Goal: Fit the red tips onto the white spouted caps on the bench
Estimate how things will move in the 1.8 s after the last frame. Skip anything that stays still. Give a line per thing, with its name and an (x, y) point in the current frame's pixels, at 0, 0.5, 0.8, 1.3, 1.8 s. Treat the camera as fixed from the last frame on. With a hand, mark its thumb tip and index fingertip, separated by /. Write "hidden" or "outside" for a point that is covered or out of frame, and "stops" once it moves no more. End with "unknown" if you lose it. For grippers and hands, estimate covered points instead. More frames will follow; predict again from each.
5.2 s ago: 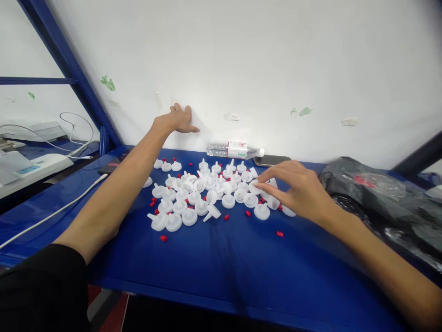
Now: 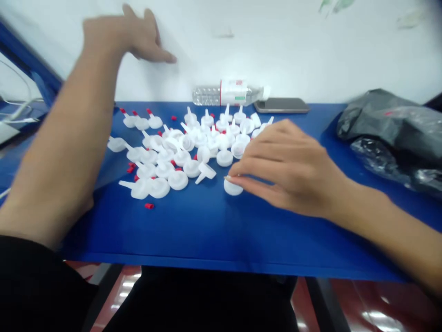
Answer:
white spouted cap: (233, 184) (220, 193) stops
small red tip: hidden (249, 167) (243, 163) (233, 156) (212, 179)
right hand: (236, 180)/(236, 179) (242, 160)/(239, 160) (246, 169)/(250, 169) (240, 161)/(234, 160) (216, 183)/(213, 184)

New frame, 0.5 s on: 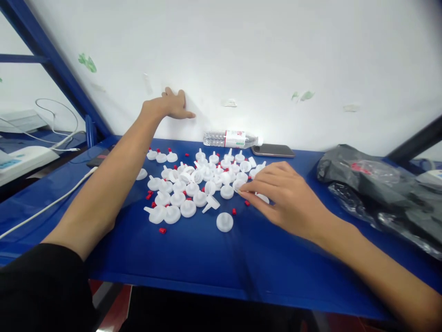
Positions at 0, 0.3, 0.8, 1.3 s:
small red tip: (247, 203) (243, 199) (236, 193) (221, 211)
left hand: (200, 121)/(183, 106) (199, 121)/(185, 107) (198, 120)/(185, 108) (185, 131)/(184, 122)
right hand: (242, 197)/(240, 196) (245, 203)/(248, 203) (241, 197)/(236, 196) (223, 214)/(221, 215)

